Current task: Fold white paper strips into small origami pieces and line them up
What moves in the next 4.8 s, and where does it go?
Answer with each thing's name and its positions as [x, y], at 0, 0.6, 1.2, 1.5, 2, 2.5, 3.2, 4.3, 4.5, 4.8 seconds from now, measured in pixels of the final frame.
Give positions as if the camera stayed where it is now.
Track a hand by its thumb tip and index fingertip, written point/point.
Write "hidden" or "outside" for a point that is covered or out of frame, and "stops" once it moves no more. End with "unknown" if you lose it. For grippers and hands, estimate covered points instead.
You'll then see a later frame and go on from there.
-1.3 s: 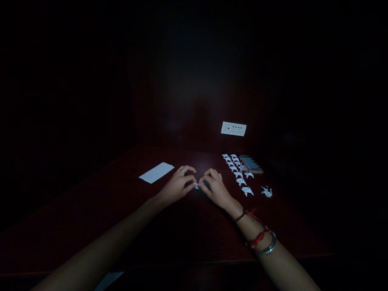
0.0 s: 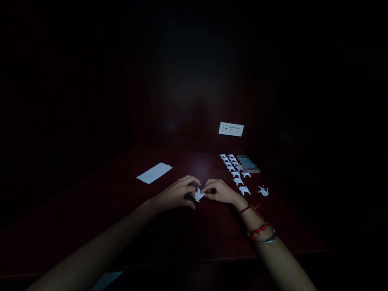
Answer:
small folded white origami piece: [199, 195] [199, 197] [203, 198] [202, 198] [202, 199] [205, 202] [209, 196] [250, 178] stops
left hand: [195, 204]/[192, 197] [195, 199]/[194, 196] [196, 195]/[198, 194] [197, 199]/[198, 199] [198, 200]/[202, 200] [198, 195]/[199, 192] [193, 187]/[197, 189] [232, 179]/[233, 171] stops
right hand: [207, 195]/[201, 193] [203, 200]/[201, 193] [213, 189]/[206, 190] [207, 197]/[201, 197] [205, 197]/[204, 197] [202, 196]/[207, 185] [214, 200]/[212, 186] [256, 181]/[249, 172] stops

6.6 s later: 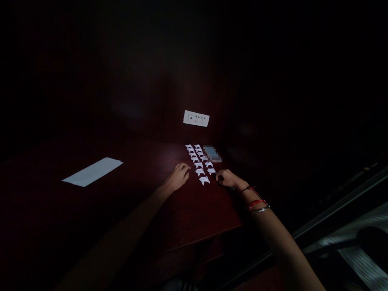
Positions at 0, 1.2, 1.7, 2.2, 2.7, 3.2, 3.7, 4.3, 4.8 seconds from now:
bunch of white paper scraps: [221, 181] [229, 184] [230, 186] stops
white paper strip: [93, 171] [93, 171] [93, 171] [93, 171] [95, 170] [86, 160] [119, 169] [158, 186] [157, 193]
left hand: [188, 173]/[192, 169] [187, 172]/[192, 172] [186, 175]/[190, 174] [142, 178]/[148, 174] [85, 178]/[85, 170] [72, 169]/[74, 156] [105, 175]/[109, 160] [127, 189]/[136, 179] [145, 195]/[155, 190]
right hand: [221, 182]/[217, 183] [229, 178]/[220, 176] [231, 182]/[222, 184] [196, 174]/[188, 176] [115, 177]/[112, 169] [116, 167]/[123, 155] [135, 167]/[140, 156] [174, 181]/[172, 168] [168, 178]/[165, 166]

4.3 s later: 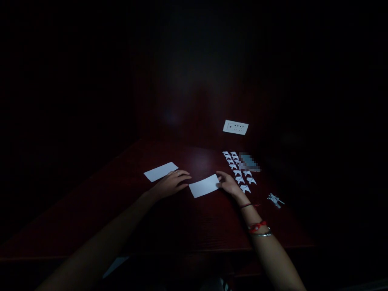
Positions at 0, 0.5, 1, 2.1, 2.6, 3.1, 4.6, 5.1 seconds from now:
white paper strip: [204, 186] [207, 192] [202, 195] [208, 194] stops
left hand: [188, 185]/[193, 178] [201, 192]/[208, 189] [197, 188]/[202, 184] [193, 187]/[200, 183] [190, 187]/[199, 183] [191, 187]/[196, 183] [193, 186]/[199, 187] [193, 187]/[201, 186]
right hand: [219, 184]/[216, 172] [214, 180]/[212, 169] [208, 184]/[207, 178] [209, 184]/[202, 183] [209, 189]/[201, 187] [209, 190]/[200, 188] [209, 190]/[202, 192] [209, 190]/[203, 192]

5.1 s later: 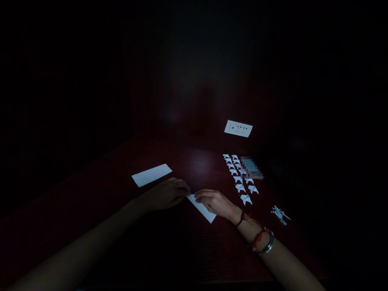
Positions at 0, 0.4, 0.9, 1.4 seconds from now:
left hand: [184, 199]/[193, 198] [180, 202]/[193, 201] [174, 203]/[190, 200] [174, 206]/[191, 200]
right hand: [203, 202]/[195, 204] [203, 203]/[196, 204] [206, 201]/[195, 203] [201, 195]/[192, 196]

